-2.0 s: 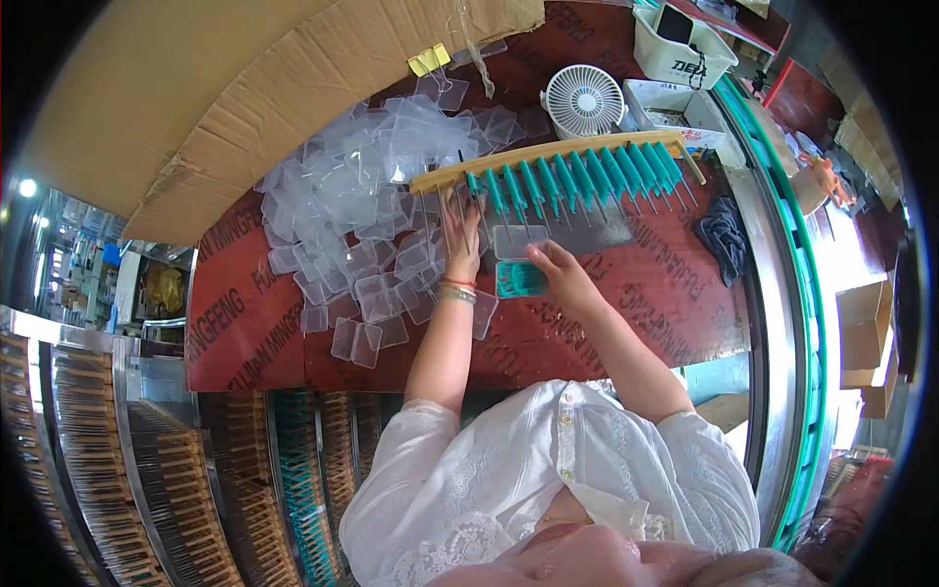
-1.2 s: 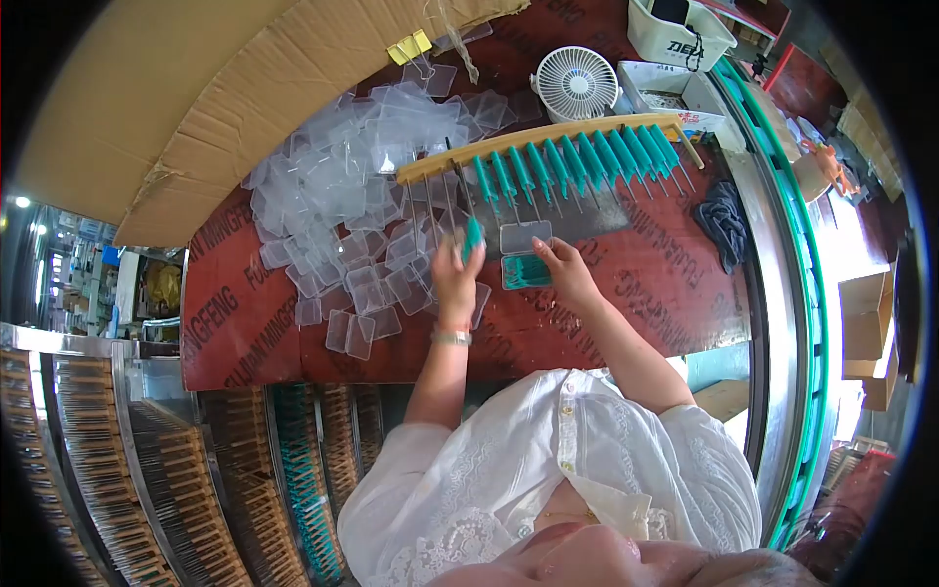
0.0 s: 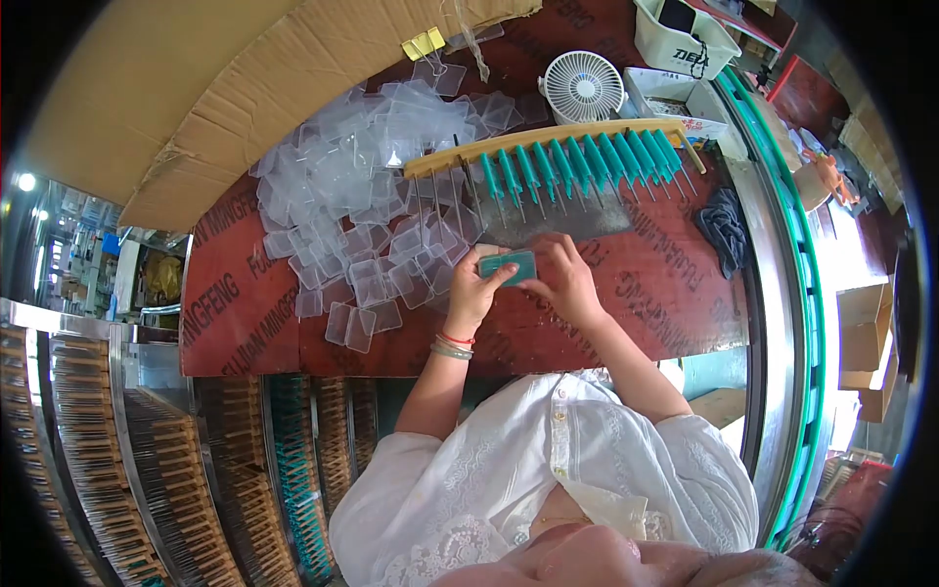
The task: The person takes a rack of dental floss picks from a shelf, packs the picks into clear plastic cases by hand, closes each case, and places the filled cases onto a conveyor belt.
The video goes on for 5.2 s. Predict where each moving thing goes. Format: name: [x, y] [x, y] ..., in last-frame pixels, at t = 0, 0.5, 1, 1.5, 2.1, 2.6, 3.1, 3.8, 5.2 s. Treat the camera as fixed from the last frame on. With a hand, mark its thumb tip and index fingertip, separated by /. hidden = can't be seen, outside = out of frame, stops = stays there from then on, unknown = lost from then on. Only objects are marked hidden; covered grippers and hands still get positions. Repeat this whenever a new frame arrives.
clear plastic case: [506, 267] [528, 273] [556, 287] [789, 340] hidden hidden hidden hidden hidden
clear plastic case: hidden hidden hidden [485, 307] [511, 310] [508, 305] [520, 297] stops
bunch of teal floss picks: [506, 269] [528, 273] [556, 287] [789, 340] hidden hidden hidden hidden hidden
bunch of teal floss picks: hidden hidden hidden hidden hidden [487, 187] [488, 188] [535, 270] [556, 283]
bunch of teal floss picks: hidden hidden hidden hidden hidden hidden hidden [482, 163] [546, 282]
left hand: [515, 270]/[506, 255] [532, 281]/[527, 267] [560, 289]/[556, 275] [445, 280]/[419, 265] [453, 291]/[441, 276] [548, 285]/[536, 269] [498, 203]/[480, 182] [527, 256]/[508, 224] [558, 291]/[551, 262]
right hand: [528, 271]/[541, 244] [544, 287]/[542, 260] [572, 300]/[571, 273] [776, 343]/[798, 334] [798, 290]/[811, 294] [564, 279]/[583, 251] [563, 263]/[584, 235] [550, 246]/[558, 222] [571, 253]/[561, 259]

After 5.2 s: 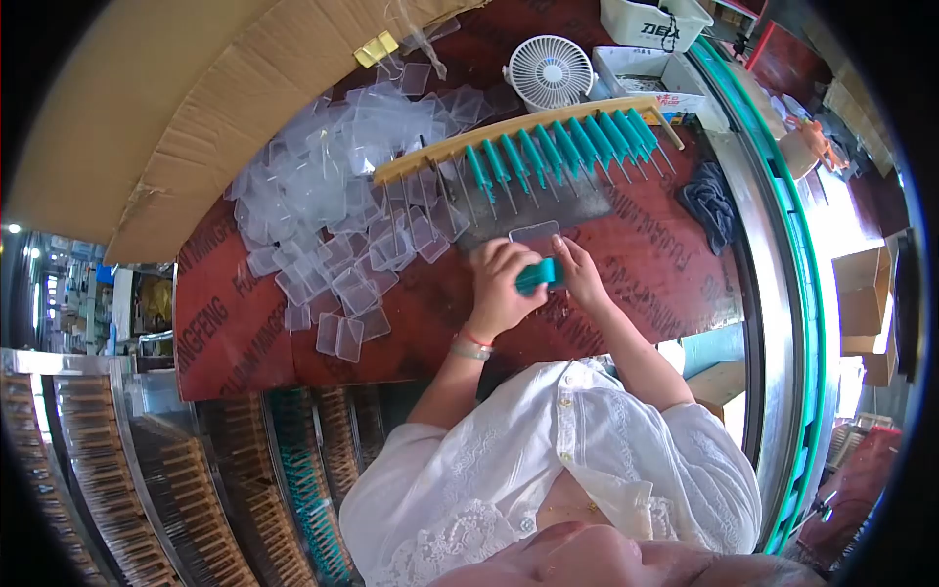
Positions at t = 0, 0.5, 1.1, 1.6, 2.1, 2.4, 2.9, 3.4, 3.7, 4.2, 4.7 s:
clear plastic case: [536, 257] [542, 261] [681, 262] [815, 299] hidden hidden hidden hidden hidden hidden hidden
clear plastic case: [498, 303] [498, 303] [545, 300] [552, 290] [552, 290] [541, 291] [540, 275] [528, 240] [546, 244] [541, 257] [535, 266]
bunch of teal floss picks: [541, 274] [543, 262] [682, 262] hidden hidden hidden hidden hidden hidden hidden hidden
bunch of teal floss picks: [481, 176] [481, 176] [481, 176] [481, 176] [481, 176] [481, 189] [487, 200] [521, 253] [543, 261] [550, 274] [535, 266]
bunch of teal floss picks: hidden hidden hidden hidden hidden hidden [468, 158] [468, 158] [467, 158] [537, 276] hidden
left hand: [544, 283]/[533, 255] [525, 246]/[526, 231] [586, 304]/[575, 266] [536, 261]/[525, 236] [485, 214]/[464, 195] [491, 201]/[468, 174] [498, 206]/[481, 189] [521, 250]/[496, 220] [478, 190]/[459, 165] [545, 272]/[533, 250] [527, 261]/[524, 243]
right hand: [554, 242]/[545, 248] [547, 258]/[547, 243] [690, 284]/[702, 272] [812, 299]/[820, 297] [781, 239]/[809, 237] [550, 314]/[568, 260] [556, 300]/[558, 262] [553, 238]/[530, 239] [569, 243]/[549, 242] [561, 244]/[548, 248] [541, 274]/[548, 263]

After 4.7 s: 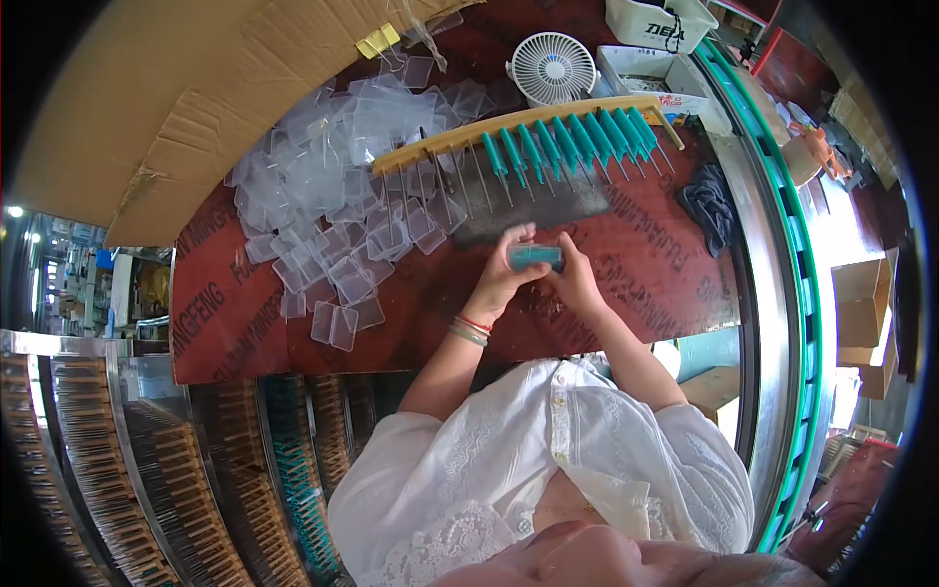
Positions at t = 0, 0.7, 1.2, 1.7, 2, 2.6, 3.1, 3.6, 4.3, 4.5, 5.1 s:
clear plastic case: [534, 257] [721, 265] [804, 375] hidden hidden hidden hidden hidden hidden hidden hidden
clear plastic case: hidden hidden hidden [505, 255] [509, 261] [533, 252] [545, 238] [573, 241] [561, 261] [569, 256] [604, 283]
bunch of teal floss picks: [534, 257] [725, 266] hidden hidden hidden hidden hidden hidden hidden hidden hidden
bunch of teal floss picks: [496, 158] [496, 158] [496, 158] [496, 158] [493, 157] [504, 180] [539, 247] [567, 257] [560, 268] [569, 256] [603, 283]
bunch of teal floss picks: hidden hidden hidden hidden hidden [489, 142] [489, 142] [488, 143] [555, 266] hidden hidden
left hand: [527, 251]/[523, 234] [453, 235]/[438, 217] [434, 248]/[419, 228] [525, 252]/[509, 223] [511, 178]/[483, 152] [516, 192]/[501, 175] [541, 248]/[522, 215] [493, 157]/[489, 154] [561, 248]/[548, 222] [580, 261]/[575, 238] [605, 280]/[602, 267]
right hand: [540, 264]/[546, 254] [724, 284]/[741, 276] [804, 370]/[817, 376] [551, 259]/[572, 225] [520, 267]/[541, 241] [556, 266]/[565, 246] [563, 238]/[552, 241] [587, 236]/[577, 238] [584, 249]/[579, 242] [574, 263]/[583, 248] [607, 294]/[613, 274]

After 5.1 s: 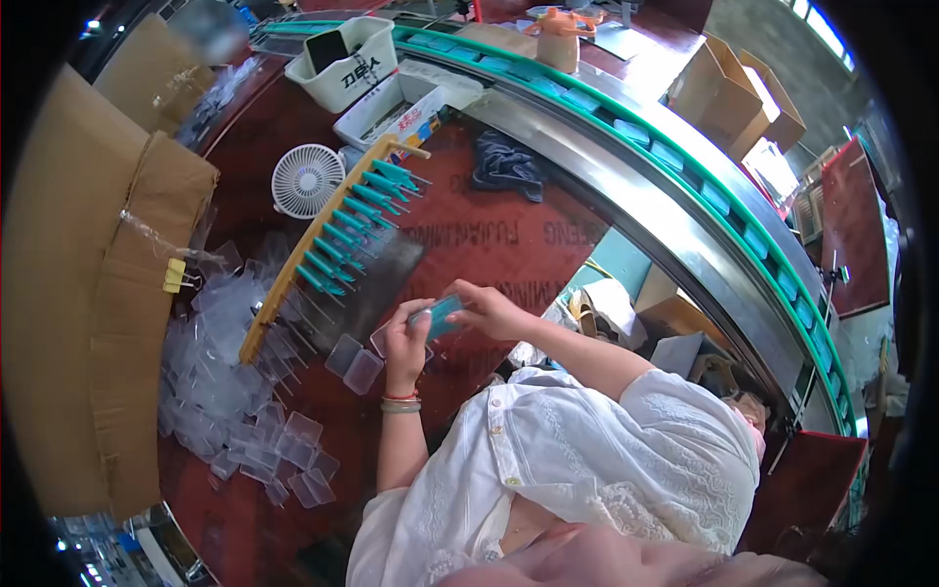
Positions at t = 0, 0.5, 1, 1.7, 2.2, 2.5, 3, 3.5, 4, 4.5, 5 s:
clear plastic case: [439, 316] [578, 213] hidden hidden hidden hidden hidden hidden hidden hidden hidden
clear plastic case: [399, 345] [403, 346] [455, 308] [414, 294] [391, 299] [397, 294] [400, 306] [396, 317] [535, 214] [742, 215] hidden
clear plastic case: hidden hidden hidden hidden hidden hidden hidden hidden hidden [431, 269] [468, 304]
bunch of teal floss picks: [439, 316] [578, 213] hidden hidden hidden hidden hidden hidden hidden hidden hidden
bunch of teal floss picks: [314, 279] [314, 279] [314, 279] [348, 305] [397, 309] [407, 307] [419, 316] [400, 316] [536, 215] hidden hidden
bunch of teal floss picks: hidden hidden hidden [300, 272] [300, 272] [300, 271] [400, 326] hidden hidden hidden hidden
left hand: [431, 317]/[428, 305] [445, 315]/[422, 299] [352, 309]/[330, 303] [353, 303]/[337, 298] [390, 313]/[364, 301] [307, 286]/[304, 274] [416, 323]/[402, 304] [405, 316]/[394, 302] [384, 251]/[359, 245] [442, 276]/[429, 255] [344, 275]/[320, 269]
right hand: [450, 320]/[445, 300] [584, 223]/[595, 200] [667, 183]/[682, 175] [428, 285]/[426, 267] [405, 285]/[404, 294] [413, 280]/[411, 292] [408, 288]/[409, 294] [411, 320]/[412, 299] [541, 229]/[545, 208] [738, 223]/[749, 212] [486, 295]/[495, 257]

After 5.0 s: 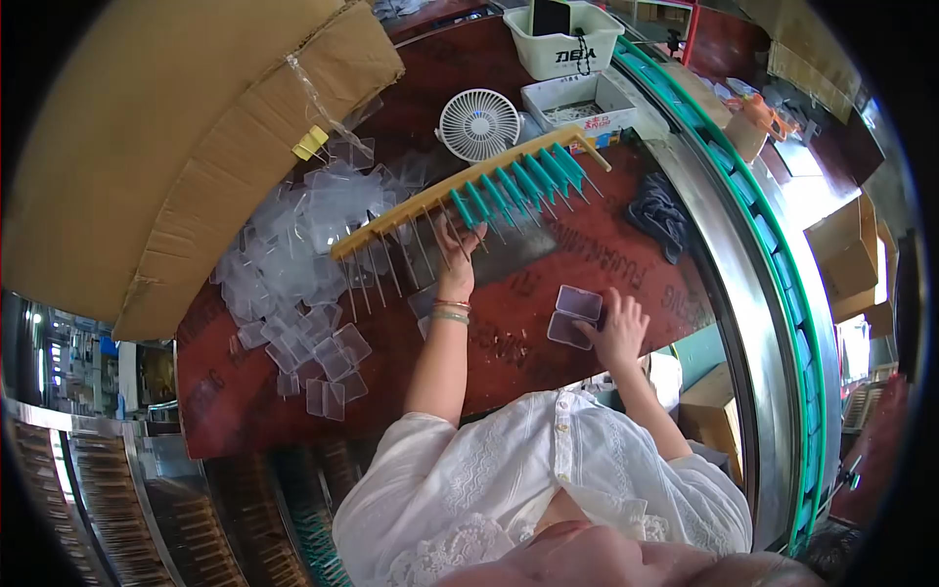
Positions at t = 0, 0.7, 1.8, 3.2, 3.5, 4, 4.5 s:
clear plastic case: [574, 317] [527, 279] [550, 285] [537, 303] [782, 312] [812, 502] hidden
clear plastic case: [425, 311] [425, 311] [425, 311] [425, 311] [451, 313] [492, 307] [557, 306]
bunch of teal floss picks: [464, 211] [499, 270] [546, 301] [536, 303] [782, 312] hidden hidden
left hand: [482, 231]/[459, 212] [508, 266]/[494, 253] [459, 214]/[452, 202] [536, 305]/[541, 288] [472, 316]/[445, 290] [475, 305]/[491, 305] [538, 299]/[544, 301]
right hand: [593, 318]/[618, 289] [532, 268]/[543, 255] [554, 283]/[556, 274] [556, 308]/[565, 293] [769, 324]/[788, 312] [812, 500]/[812, 499] [812, 441]/[824, 418]

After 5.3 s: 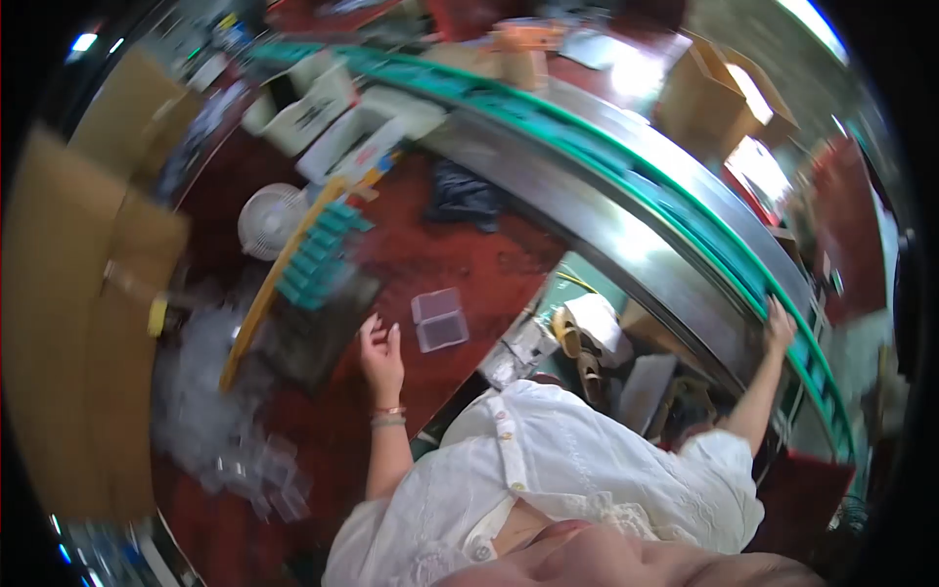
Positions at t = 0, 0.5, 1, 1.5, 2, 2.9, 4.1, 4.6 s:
clear plastic case: [439, 320] [439, 320] [384, 305] [381, 304] [376, 314] [348, 357] hidden hidden
clear plastic case: hidden hidden hidden hidden hidden hidden [406, 327] [421, 314]
bunch of teal floss picks: hidden [290, 292] [326, 319] [379, 319] [380, 323] [340, 359] hidden hidden
bunch of teal floss picks: hidden hidden [276, 286] [276, 286] [347, 339] hidden hidden hidden
left hand: [396, 329]/[378, 316] [310, 300]/[292, 298] [329, 317]/[310, 305] [320, 307]/[300, 298] [357, 330]/[345, 322] [342, 357]/[337, 351] [414, 339]/[375, 314] [320, 289]/[300, 286]
right hand: [768, 309]/[772, 297] [464, 309]/[469, 271] [377, 300]/[385, 281] [375, 293]/[381, 284] [382, 294]/[381, 303] [353, 359]/[352, 342] [786, 317]/[791, 313] [755, 284]/[765, 288]

